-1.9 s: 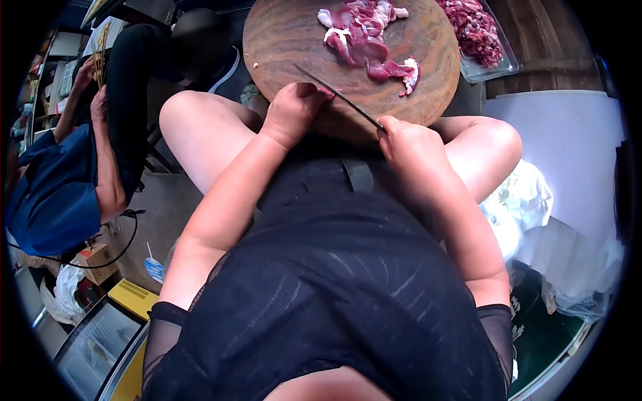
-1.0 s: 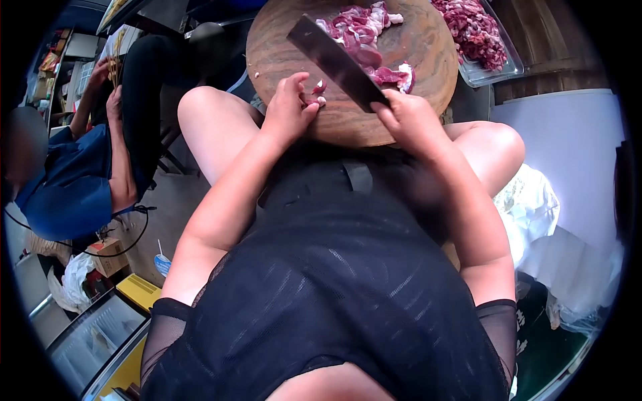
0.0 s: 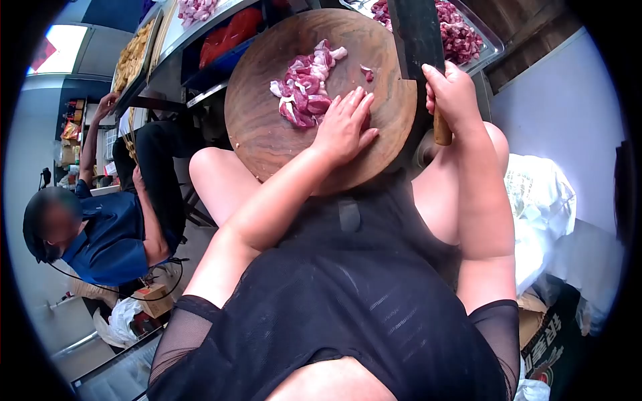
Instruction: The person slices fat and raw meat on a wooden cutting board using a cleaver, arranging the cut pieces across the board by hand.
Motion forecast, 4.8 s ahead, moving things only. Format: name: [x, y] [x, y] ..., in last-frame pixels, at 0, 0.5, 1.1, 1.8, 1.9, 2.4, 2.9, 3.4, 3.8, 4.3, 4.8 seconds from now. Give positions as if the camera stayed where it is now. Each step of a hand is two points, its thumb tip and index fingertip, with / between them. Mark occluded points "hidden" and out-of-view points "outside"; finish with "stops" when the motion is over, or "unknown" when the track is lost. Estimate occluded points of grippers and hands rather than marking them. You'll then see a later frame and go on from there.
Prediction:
cleaver: [417, 36] [409, 39] [397, 39] [358, 95] [337, 123] [334, 139] [312, 149] [317, 150] [295, 134] [328, 158] [289, 142]
pile of raw meat and fat slices: [306, 86] [301, 68] [282, 64] [264, 83] stops
white fatty meat strip: [336, 103] [317, 92] [281, 77] [308, 134] [307, 136] [300, 148] [312, 134] [313, 134] [314, 134] [305, 141] [301, 135]
left hand: [373, 127]/[370, 96] [302, 90]/[311, 82] [272, 81]/[273, 71] [297, 147]/[293, 136] [296, 145]/[294, 134] [272, 168]/[278, 161] [313, 146]/[312, 144] [312, 145]/[316, 133] [310, 149]/[315, 138] [303, 156]/[299, 143] [305, 152]/[308, 141]
right hand: [422, 64]/[428, 76] [422, 70]/[421, 80] [411, 73]/[413, 80] [382, 132]/[393, 141] [366, 156]/[375, 165] [361, 169]/[369, 179] [350, 185]/[355, 179] [361, 187]/[362, 183] [339, 156]/[343, 156] [364, 188]/[370, 188] [337, 165]/[339, 166]

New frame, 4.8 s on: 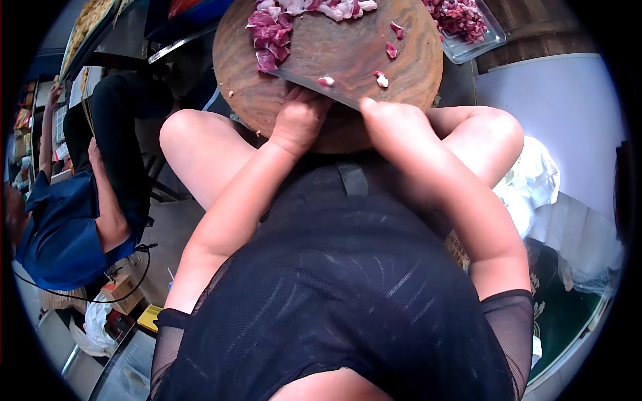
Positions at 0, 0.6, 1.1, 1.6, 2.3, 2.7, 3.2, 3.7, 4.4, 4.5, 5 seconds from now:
cleaver: [315, 87] [356, 114] [299, 74] [339, 119] [403, 54] [374, 83] [377, 71] stops
white fatty meat strip: [325, 82] [325, 94] [323, 96] [321, 98] hidden hidden hidden hidden hidden hidden hidden
red meat slice: hidden hidden hidden hidden hidden hidden hidden [288, 59] [312, 58] [312, 58] [316, 82]
left hand: [327, 102]/[335, 89] [322, 109]/[327, 100] [320, 110]/[325, 98] [312, 110]/[313, 103] [334, 74]/[348, 56] [256, 68]/[256, 59] [294, 66]/[294, 56] [285, 50]/[290, 49] [266, 82]/[278, 65] [281, 69]/[293, 54] [308, 63]/[317, 47]
right hand: [376, 118]/[375, 120] [406, 147]/[410, 150] [351, 102]/[356, 101] [394, 150]/[390, 151] [430, 98]/[434, 99] [408, 118]/[414, 120] [411, 110]/[415, 113] [412, 110]/[415, 113] unknown

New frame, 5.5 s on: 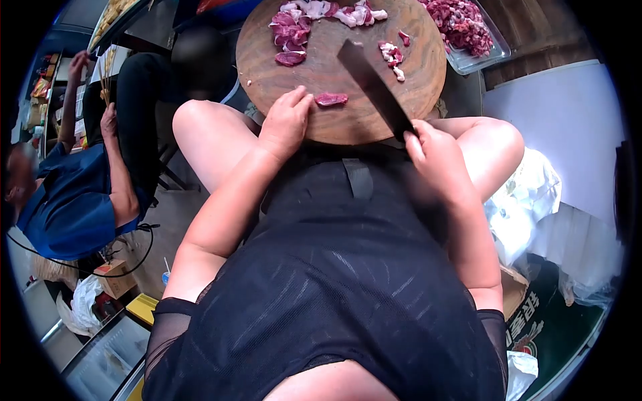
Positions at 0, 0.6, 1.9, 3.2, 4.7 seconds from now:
cleaver: [374, 88] [327, 93] [317, 94] [376, 86] [319, 82]
red meat slice: [330, 100] [337, 96] [319, 87] hidden hidden
red meat slice: [290, 58] [290, 58] [290, 58] [334, 91] [339, 86]
left hand: [300, 110]/[305, 90] [329, 109]/[340, 98] [320, 108]/[326, 98] [308, 102]/[315, 85] [325, 99]/[336, 88]
right hand: [408, 134]/[410, 130] [376, 131]/[379, 134] [367, 118]/[366, 119] [410, 130]/[411, 124] [365, 110]/[366, 113]

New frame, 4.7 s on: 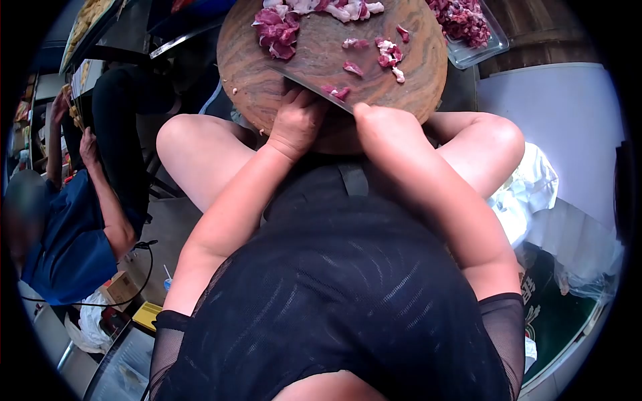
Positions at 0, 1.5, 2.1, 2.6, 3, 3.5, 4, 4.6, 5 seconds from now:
cleaver: [315, 91] [406, 64] [385, 73] [387, 74] [347, 116] [305, 81] [342, 115] [324, 67] [333, 119]
left hand: [321, 107]/[333, 95] [343, 82]/[350, 72] [298, 46]/[291, 40] [303, 101]/[297, 93] [323, 110]/[331, 101] [321, 108]/[331, 98] [317, 107]/[322, 101] [314, 108]/[304, 85] [304, 109]/[309, 102]
right hand: [367, 122]/[368, 124] [432, 111]/[432, 110] [418, 114]/[421, 112] [418, 113]/[418, 110] [395, 147]/[396, 140] [356, 109]/[356, 109] [394, 152]/[395, 150] [367, 108]/[369, 106] [385, 153]/[386, 151]

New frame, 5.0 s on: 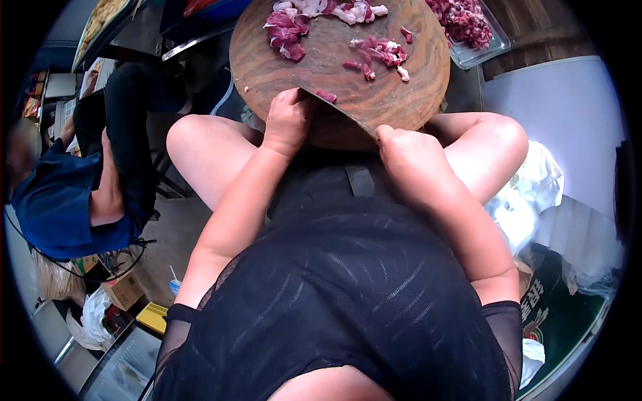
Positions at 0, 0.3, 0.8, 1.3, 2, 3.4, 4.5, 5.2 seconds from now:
cleaver: [339, 112] [297, 85] [387, 97] [389, 75] [362, 87] [301, 71] [335, 100] [293, 87]
red meat slice: [325, 96] [309, 85] hidden hidden hidden hidden hidden hidden
red meat chunk with fat edge: [292, 51] [292, 51] [286, 50] [280, 48] [336, 100] hidden [330, 109] [332, 113]
left hand: [312, 106]/[316, 99] [314, 104]/[318, 96] [307, 49]/[309, 42] [270, 49]/[275, 36] [320, 107]/[328, 97] [334, 114]/[342, 103] [315, 118]/[321, 107] [333, 124]/[334, 112]
right hand: [390, 145]/[390, 143] [353, 117]/[353, 118] [423, 140]/[426, 139] [418, 111]/[418, 115] [405, 129]/[404, 120] [353, 93]/[350, 87] [389, 128]/[385, 120] [349, 115]/[351, 112]

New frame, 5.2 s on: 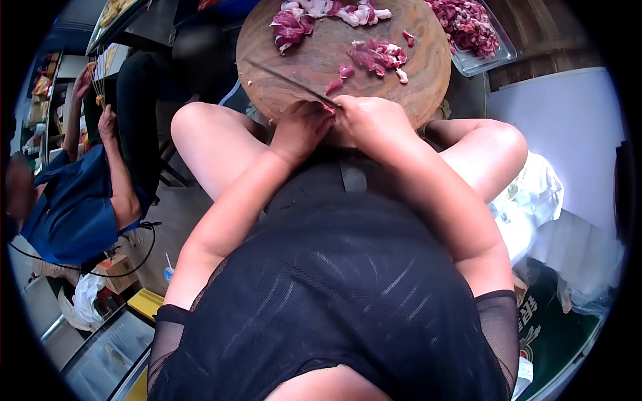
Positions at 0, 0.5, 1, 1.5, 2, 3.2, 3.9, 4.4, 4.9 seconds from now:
cleaver: [291, 82] [334, 100] [394, 56] [374, 87] [389, 79] [385, 81] [344, 100] [309, 72] [336, 103]
red meat slice with white tip: hidden hidden hidden hidden [314, 18] [332, 91] [336, 88] [332, 82] [326, 89]
left hand: [329, 121]/[330, 110] [335, 112]/[331, 101] [338, 83]/[349, 57] [277, 26]/[283, 17] [306, 23]/[310, 17] [323, 93]/[319, 70] [324, 99]/[333, 87] [325, 98]/[334, 89] [317, 99]/[321, 90]
right hand: [343, 112]/[346, 109] [378, 124]/[376, 126] [419, 95]/[423, 93] [416, 126]/[416, 123] [416, 116]/[420, 118] [412, 118]/[416, 120] [388, 130]/[390, 128] [359, 102]/[360, 105] [394, 140]/[393, 142]

